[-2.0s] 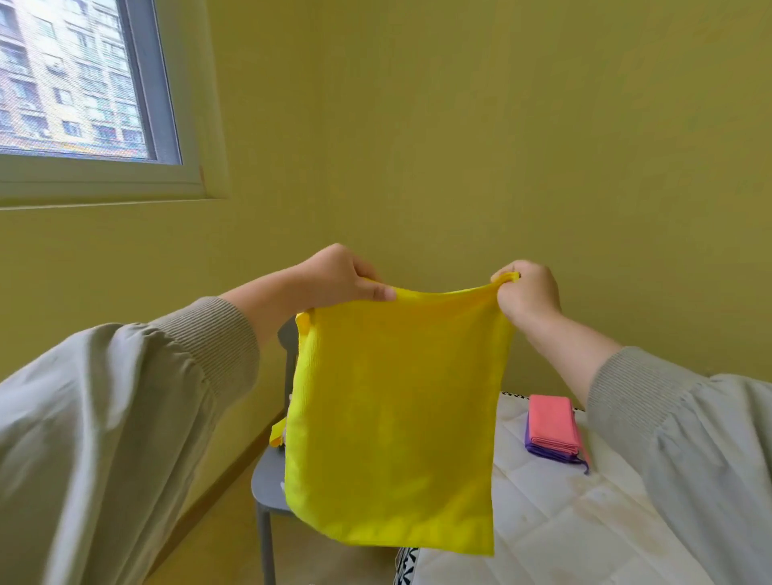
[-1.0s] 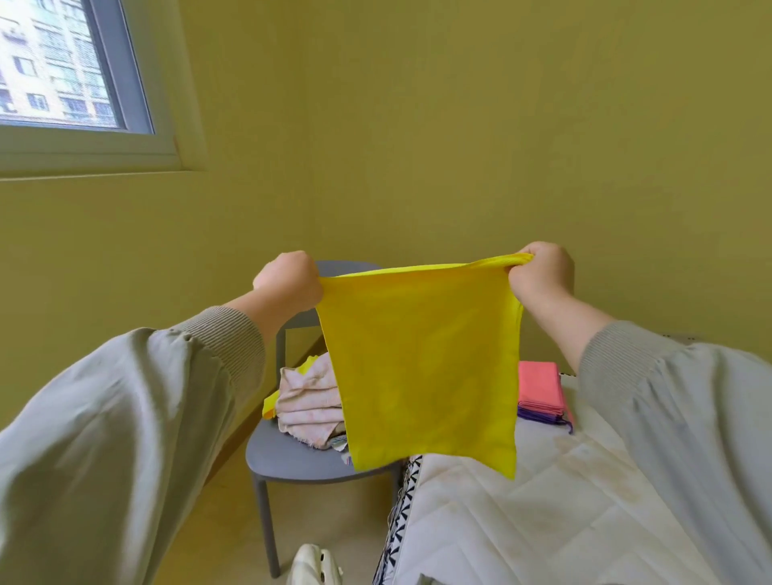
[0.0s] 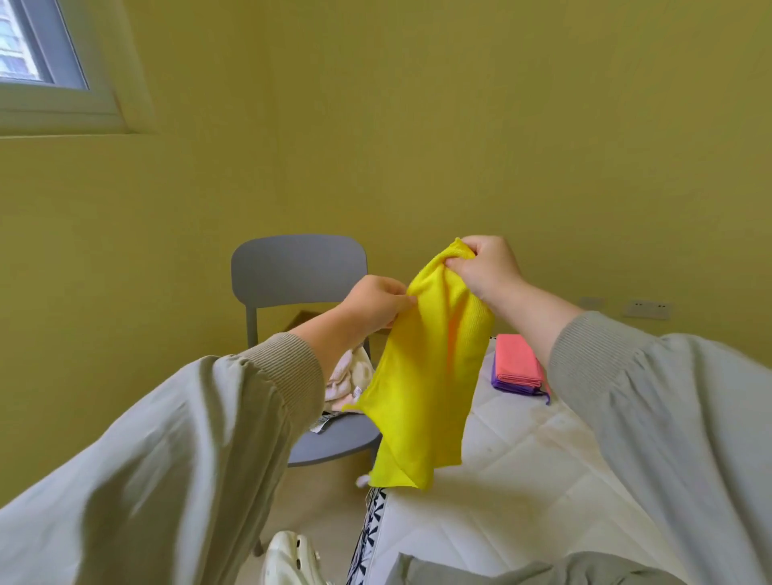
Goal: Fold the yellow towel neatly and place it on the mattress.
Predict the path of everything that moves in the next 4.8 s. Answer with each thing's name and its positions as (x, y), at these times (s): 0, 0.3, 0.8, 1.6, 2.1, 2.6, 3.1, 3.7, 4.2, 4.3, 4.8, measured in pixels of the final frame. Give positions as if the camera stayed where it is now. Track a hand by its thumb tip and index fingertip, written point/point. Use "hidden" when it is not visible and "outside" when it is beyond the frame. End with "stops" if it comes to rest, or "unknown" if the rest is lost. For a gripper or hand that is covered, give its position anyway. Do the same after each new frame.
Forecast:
yellow towel: (428, 362) (423, 374) (424, 376) (468, 302) (467, 439) (458, 461) (456, 458) (455, 452) (454, 445) (448, 448) (457, 449)
left hand: (414, 297)/(412, 309) (383, 327)/(364, 321) (335, 312)/(335, 327) (388, 284)/(399, 277) (392, 428)/(385, 438) (396, 456)/(389, 457) (380, 415)/(377, 426) (382, 397)/(385, 410) (440, 421)/(438, 402) (447, 433)/(439, 414) (427, 439)/(416, 414)
right hand: (447, 262)/(448, 265) (475, 242)/(488, 256) (516, 282)/(531, 285) (575, 291)/(575, 290) (568, 450)/(568, 467) (557, 471)/(562, 481) (523, 425)/(531, 446) (514, 406)/(516, 420) (479, 406)/(475, 390) (453, 428)/(450, 412) (503, 431)/(517, 408)

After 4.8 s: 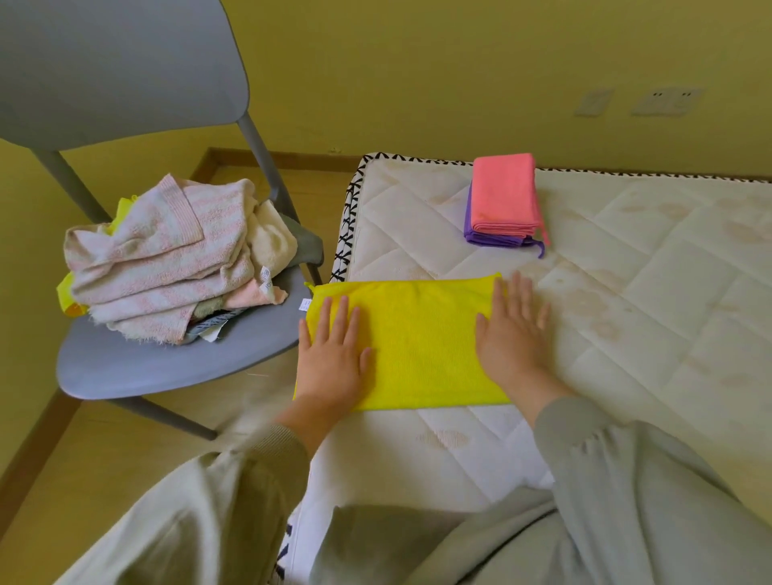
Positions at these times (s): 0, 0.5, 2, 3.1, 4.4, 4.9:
yellow towel: (416, 343) (416, 347) (379, 319) (346, 340) (313, 309) (283, 291)
left hand: (371, 341)/(356, 301) (356, 377)/(348, 338) (330, 258)/(315, 212) (174, 191)/(229, 164) (115, 123)/(145, 104) (72, 120)/(114, 104)
right hand: (482, 309)/(503, 275) (487, 361)/(500, 328) (404, 234)/(376, 202) (371, 177)/(363, 179) (368, 148)/(384, 144) (430, 136)/(432, 140)

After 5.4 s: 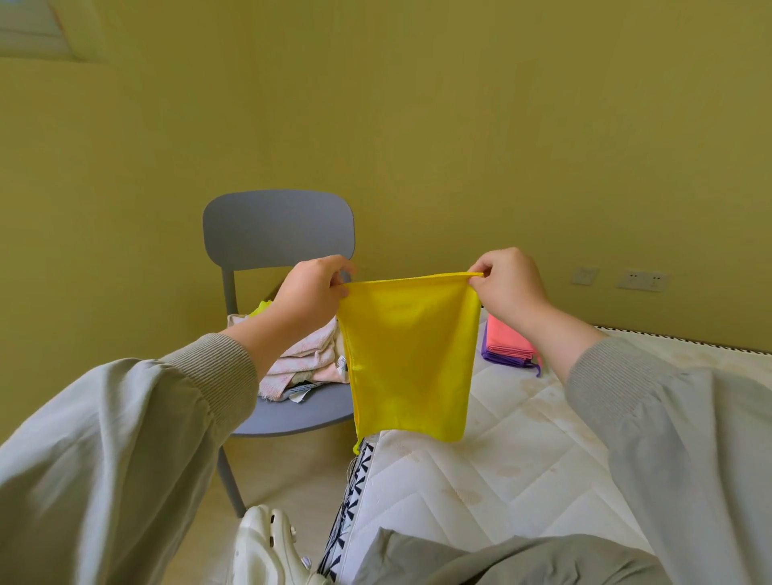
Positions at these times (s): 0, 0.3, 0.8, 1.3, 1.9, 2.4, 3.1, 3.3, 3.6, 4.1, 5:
yellow towel: (408, 356) (429, 355) (437, 413) (437, 404) (441, 420) (436, 423) (437, 426) (436, 426) (436, 427) (432, 428) (438, 430)
left hand: (340, 282)/(350, 272) (361, 307)/(369, 313) (384, 327)/(384, 332) (397, 338)/(397, 334) (395, 428)/(399, 418) (380, 437)/(385, 421) (382, 443)/(397, 437) (381, 444)/(396, 441) (394, 431)/(401, 422) (427, 423)/(423, 399) (414, 425)/(399, 395)
right hand: (474, 276)/(467, 275) (481, 282)/(483, 290) (486, 330)/(493, 334) (478, 337)/(478, 345) (493, 432)/(495, 425) (484, 447)/(485, 438) (493, 457)/(488, 453) (494, 466)/(491, 466) (482, 427)/(482, 421) (436, 419)/(441, 398) (468, 415)/(479, 429)

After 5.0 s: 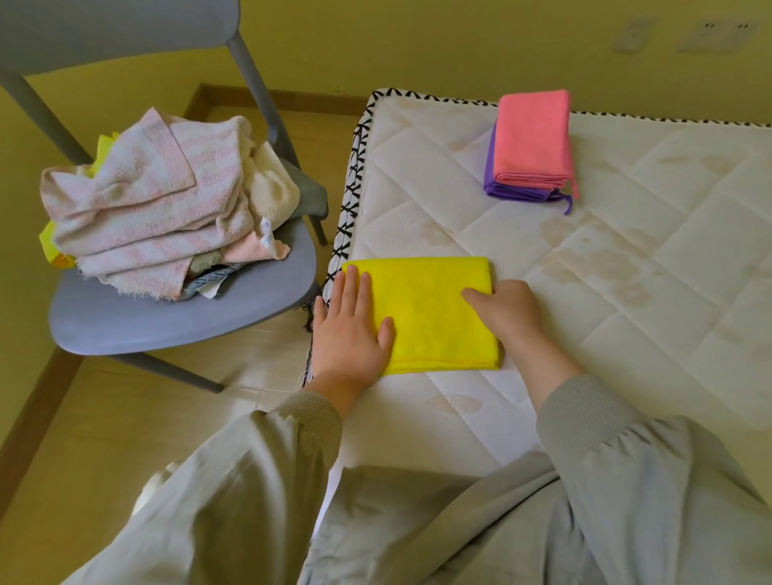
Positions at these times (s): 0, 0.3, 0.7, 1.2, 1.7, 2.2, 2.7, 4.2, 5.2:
yellow towel: (422, 314) (428, 312) (450, 310) (428, 311) (428, 304) (417, 296) (424, 305) stops
left hand: (386, 314)/(361, 270) (386, 315)/(374, 275) (401, 338)/(394, 298) (388, 265)/(397, 268) (414, 254)/(405, 263) (383, 252)/(372, 269) (403, 252)/(394, 267) (383, 303)/(373, 312) (394, 280)/(367, 239)
right hand: (464, 288)/(480, 305) (460, 302)/(474, 307) (499, 283)/(507, 286) (439, 322)/(439, 291) (445, 337)/(450, 332) (407, 321)/(413, 305) (460, 315)/(479, 326) (487, 288)/(505, 275) (475, 274)/(474, 279)

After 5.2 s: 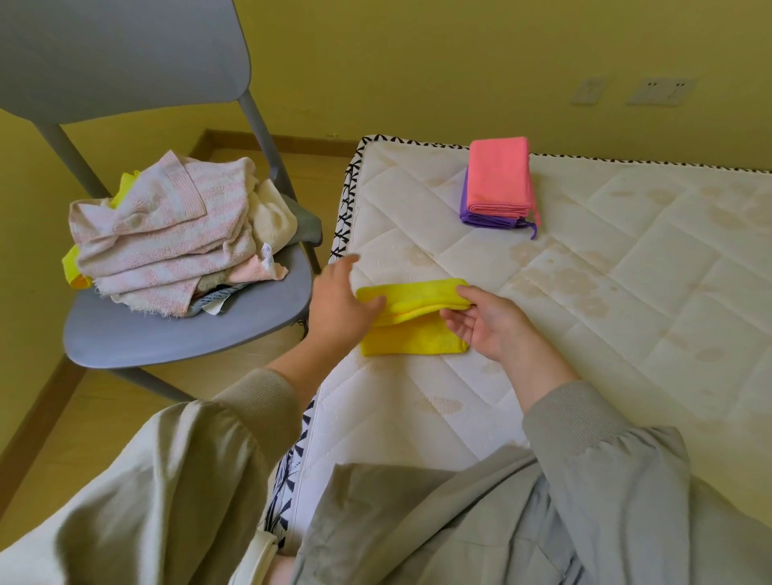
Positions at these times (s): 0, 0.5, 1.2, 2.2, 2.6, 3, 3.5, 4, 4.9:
yellow towel: (413, 317) (423, 308) (428, 314) (417, 313) (413, 319) (417, 318) (421, 312) (445, 273) (443, 237)
left hand: (381, 295)/(357, 260) (409, 267)/(398, 283) (414, 283)/(403, 289) (418, 340)/(417, 322) (392, 325)/(384, 287) (391, 327)/(371, 285) (392, 323)/(368, 281) (409, 286)/(410, 280) (412, 273)/(395, 233)
right hand: (451, 288)/(449, 293) (467, 312)/(467, 321) (451, 311)/(457, 315) (455, 313)/(471, 309) (422, 319)/(434, 287) (439, 297)/(469, 285) (436, 315)/(431, 305) (498, 233)/(457, 251) (449, 233)/(450, 213)

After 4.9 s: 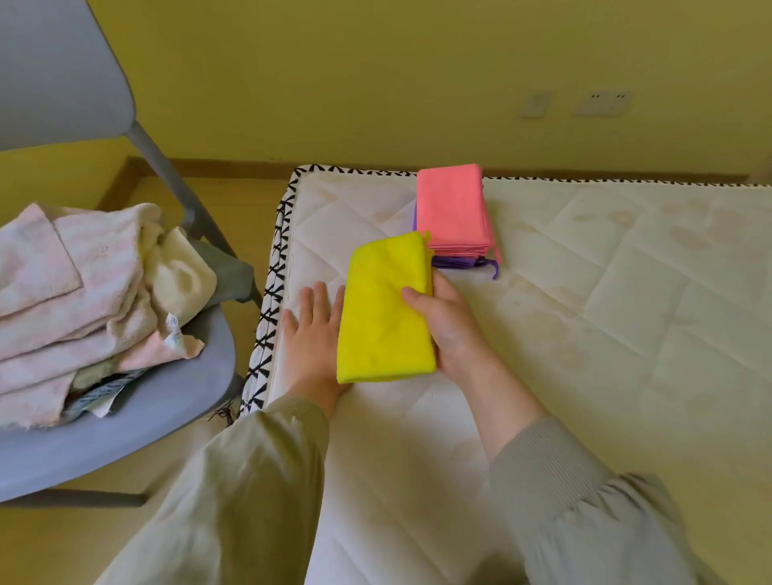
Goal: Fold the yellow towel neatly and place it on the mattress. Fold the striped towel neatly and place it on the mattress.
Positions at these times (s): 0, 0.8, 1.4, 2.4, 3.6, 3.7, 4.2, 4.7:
yellow towel: (386, 309) (454, 200) (440, 203) (434, 220) (457, 203) stops
pink and white striped towel: (66, 308) (66, 308) (66, 308) (66, 308) (66, 308) (66, 308) (97, 291) (58, 287)
left hand: (363, 329)/(339, 283) (370, 309)/(369, 272) (370, 308)/(370, 270) (370, 308)/(370, 270) (88, 361)/(79, 299) (52, 370)/(58, 317) outside outside
right hand: (399, 289)/(399, 265) (464, 184)/(463, 180) (458, 160)/(456, 139) (428, 200)/(438, 182) (163, 294)/(180, 250) (135, 307)/(146, 262) (90, 336)/(108, 291) outside

